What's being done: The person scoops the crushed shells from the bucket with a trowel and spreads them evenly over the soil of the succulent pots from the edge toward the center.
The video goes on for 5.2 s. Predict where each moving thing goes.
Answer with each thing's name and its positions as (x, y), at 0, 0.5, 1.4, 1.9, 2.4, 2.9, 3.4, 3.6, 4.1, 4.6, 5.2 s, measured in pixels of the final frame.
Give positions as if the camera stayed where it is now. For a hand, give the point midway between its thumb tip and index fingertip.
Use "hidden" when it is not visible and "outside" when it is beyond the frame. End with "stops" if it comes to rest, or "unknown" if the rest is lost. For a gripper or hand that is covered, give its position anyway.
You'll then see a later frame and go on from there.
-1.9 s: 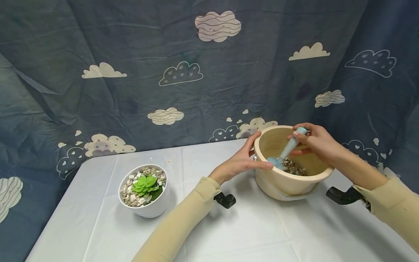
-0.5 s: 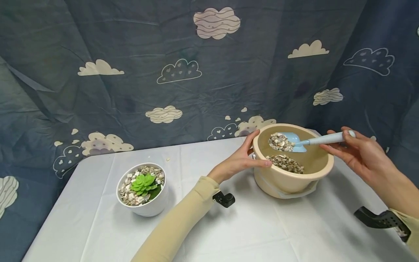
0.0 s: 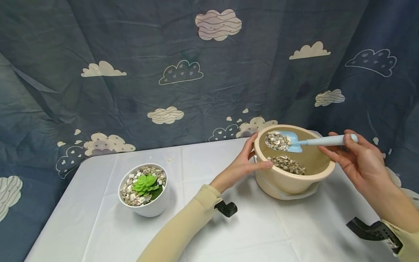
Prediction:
light blue trowel: (306, 143) (295, 140) (270, 140) (254, 139) (235, 141) (221, 144) (209, 151) (206, 154) (198, 161) (192, 165) (190, 164)
left hand: (269, 146) (265, 152) (242, 169) (226, 187) (203, 206) (174, 216) (139, 215) (133, 206) (134, 192) (139, 186) (142, 183)
right hand: (351, 133) (340, 132) (312, 130) (293, 127) (272, 129) (258, 131) (246, 135) (241, 137) (233, 144) (225, 148) (221, 150)

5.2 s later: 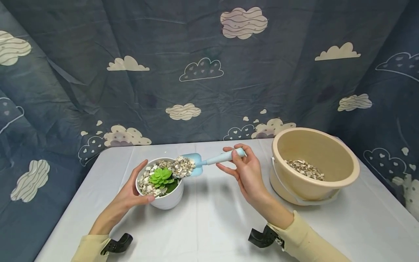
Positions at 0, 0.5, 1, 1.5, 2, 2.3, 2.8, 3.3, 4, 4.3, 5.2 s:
light blue trowel: (206, 162) (205, 160) (203, 158) (203, 157) stops
right hand: (238, 150) (236, 149) (234, 145) (232, 143) (230, 141) (229, 140) stops

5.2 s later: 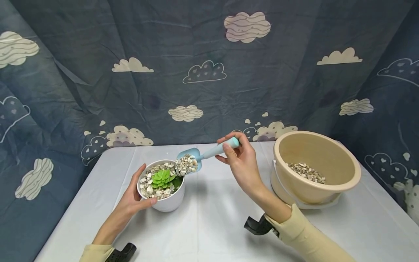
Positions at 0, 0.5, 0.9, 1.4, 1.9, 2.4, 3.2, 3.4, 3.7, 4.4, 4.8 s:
right hand: (229, 141) (228, 141) (228, 142) (229, 141) (227, 142) (226, 143) (224, 145) (224, 145) (224, 144) (221, 144) (220, 144)

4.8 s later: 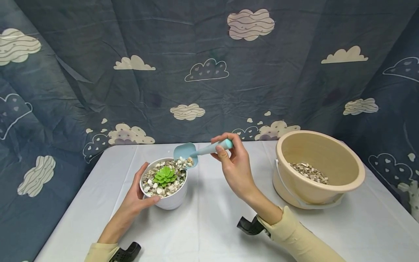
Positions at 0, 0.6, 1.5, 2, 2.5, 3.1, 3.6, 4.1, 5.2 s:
light blue trowel: (198, 152) (197, 151) (199, 151) (198, 150) (196, 152) (195, 153) (192, 155) (194, 154) (224, 146)
right hand: (222, 143) (221, 142) (221, 144) (220, 143) (216, 147) (213, 154) (212, 160) (218, 156) (255, 139)

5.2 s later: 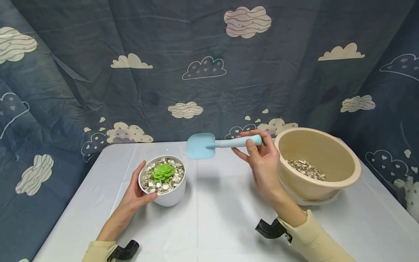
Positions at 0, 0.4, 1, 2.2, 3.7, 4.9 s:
light blue trowel: (221, 144) (234, 148) (275, 140) (332, 136) (303, 168) (299, 166)
right hand: (252, 136) (271, 136) (323, 127) (380, 108) (310, 138) unknown

